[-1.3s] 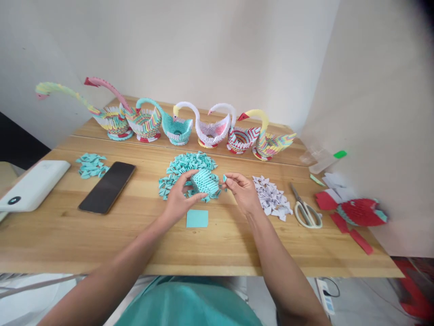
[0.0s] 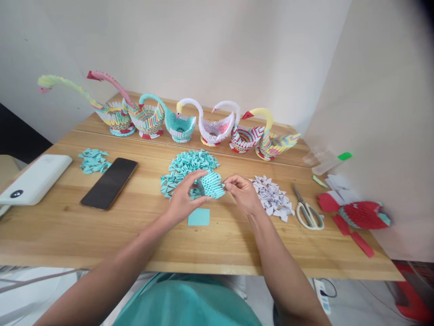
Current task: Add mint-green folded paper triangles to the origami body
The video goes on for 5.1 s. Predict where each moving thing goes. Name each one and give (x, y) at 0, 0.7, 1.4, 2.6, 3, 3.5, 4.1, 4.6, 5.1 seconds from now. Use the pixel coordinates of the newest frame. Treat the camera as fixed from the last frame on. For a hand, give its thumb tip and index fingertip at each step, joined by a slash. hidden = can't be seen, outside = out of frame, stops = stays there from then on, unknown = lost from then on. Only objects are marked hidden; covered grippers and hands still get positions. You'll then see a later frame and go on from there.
left hand: (211, 196)/(208, 174) (211, 197)/(211, 174) (209, 192)/(204, 171) (208, 189)/(199, 170) (205, 184)/(199, 168) (204, 184)/(201, 167) (207, 187)/(201, 170) stops
right hand: (225, 184)/(225, 185) (224, 185)/(224, 185) (228, 176)/(222, 175) (228, 177)/(214, 176) (213, 188)/(210, 184) (212, 190)/(209, 185) (217, 185)/(211, 184) stops

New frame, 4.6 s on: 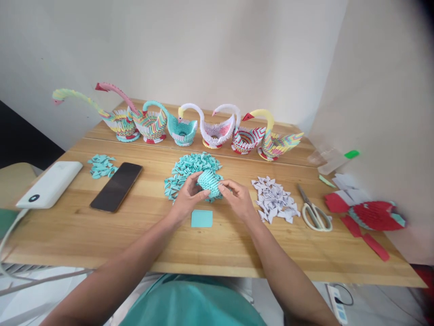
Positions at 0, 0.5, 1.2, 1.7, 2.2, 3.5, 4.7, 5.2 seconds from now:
mint-green origami body: (210, 184) (210, 183) (209, 183) (210, 184) (201, 177) (209, 182) (212, 185) (212, 186)
left hand: (211, 190)/(203, 174) (210, 190)/(203, 173) (211, 192)/(202, 173) (213, 196)/(204, 175) (202, 183)/(192, 165) (208, 188)/(200, 171) (213, 194)/(206, 173) (212, 196)/(206, 174)
right hand: (219, 186)/(215, 188) (219, 186)/(215, 188) (217, 188)/(213, 188) (215, 189)/(212, 189) (237, 180)/(230, 178) (236, 174)/(235, 182) (231, 177)/(231, 176) (228, 181)/(228, 179)

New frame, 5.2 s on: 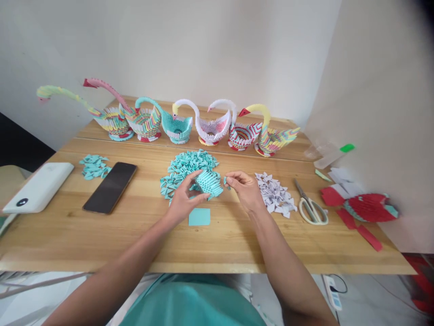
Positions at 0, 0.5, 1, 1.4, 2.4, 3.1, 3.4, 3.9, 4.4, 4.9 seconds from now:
left hand: (208, 194)/(202, 172) (209, 194)/(203, 173) (210, 196)/(204, 173) (209, 195)/(203, 173) (210, 196)/(205, 174) (208, 193)/(203, 172) (209, 193)/(203, 173) (208, 192)/(203, 171) (203, 186)/(200, 170) (204, 187)/(200, 171)
right hand: (225, 178)/(225, 176) (228, 178)/(227, 181) (226, 178)/(227, 186) (225, 178)/(226, 186) (224, 179)/(224, 185) (223, 176)/(217, 177) (218, 180)/(216, 183) (216, 181)/(214, 185) (213, 185)/(211, 182) (210, 187)/(211, 188)

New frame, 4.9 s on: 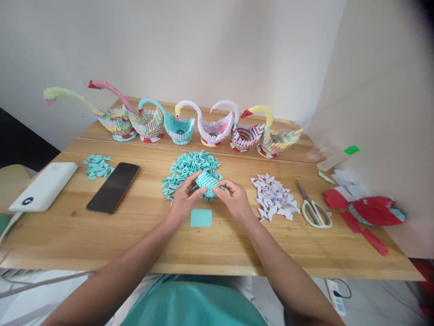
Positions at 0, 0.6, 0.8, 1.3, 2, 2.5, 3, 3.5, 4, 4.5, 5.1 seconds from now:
mint-green origami body: (208, 184) (201, 177) (200, 176) (202, 178) (207, 183) (208, 183) (209, 184) (210, 186) (210, 186) (210, 188) (207, 183)
mint-green folded paper triangle: hidden (231, 188) (229, 188) (226, 178) (227, 179) (225, 181) (224, 181) (223, 184) (223, 185) (223, 186) hidden
left hand: (207, 188)/(202, 172) (189, 172)/(191, 164) (193, 175)/(192, 164) (202, 182)/(195, 165) (208, 188)/(201, 170) (209, 190)/(202, 171) (209, 190)/(203, 172) (210, 192)/(205, 171) (211, 192)/(206, 172) (211, 190)/(206, 171) (208, 188)/(201, 171)
right hand: (212, 188)/(213, 189) (232, 187)/(230, 185) (232, 189)/(231, 190) (226, 179)/(227, 179) (230, 178)/(228, 176) (229, 179)/(225, 177) (227, 181)/(225, 179) (224, 185)/(223, 183) (223, 185)/(221, 184) (223, 185)/(222, 187) (224, 179)/(221, 175)

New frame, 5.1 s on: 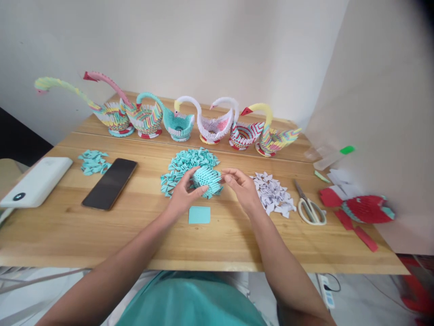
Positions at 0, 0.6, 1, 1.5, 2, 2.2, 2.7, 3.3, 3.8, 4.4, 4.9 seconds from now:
left hand: (208, 185)/(201, 168) (208, 186)/(203, 170) (209, 187)/(205, 169) (210, 188)/(202, 169) (210, 190)/(201, 170) (210, 189)/(201, 170) (207, 186)/(198, 168) (208, 187)/(202, 169) (210, 188)/(204, 170) (210, 188)/(204, 171) (201, 178)/(194, 164)
right hand: (224, 177)/(221, 172) (221, 181)/(220, 179) (222, 181)/(222, 182) (223, 178)/(219, 178) (216, 185)/(215, 188) (215, 184)/(214, 187) (222, 177)/(215, 176) (222, 182)/(217, 182) (220, 184)/(216, 188) (219, 184)/(214, 188) (227, 188)/(219, 186)

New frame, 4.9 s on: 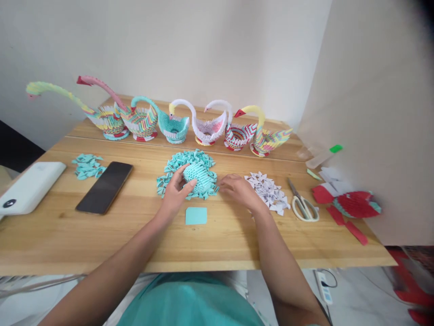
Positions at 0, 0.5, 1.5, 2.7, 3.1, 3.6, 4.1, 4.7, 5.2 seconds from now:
mint-green folded paper triangle: (219, 187) (224, 176) (222, 176) (220, 180) stops
right hand: (222, 188)/(215, 187) (224, 178)/(218, 173) (223, 173)/(221, 173) (223, 177)/(222, 179) (223, 175)/(217, 179) (217, 181)/(213, 182) (220, 179)/(219, 180) (217, 182)/(217, 183) (222, 178)/(219, 182)

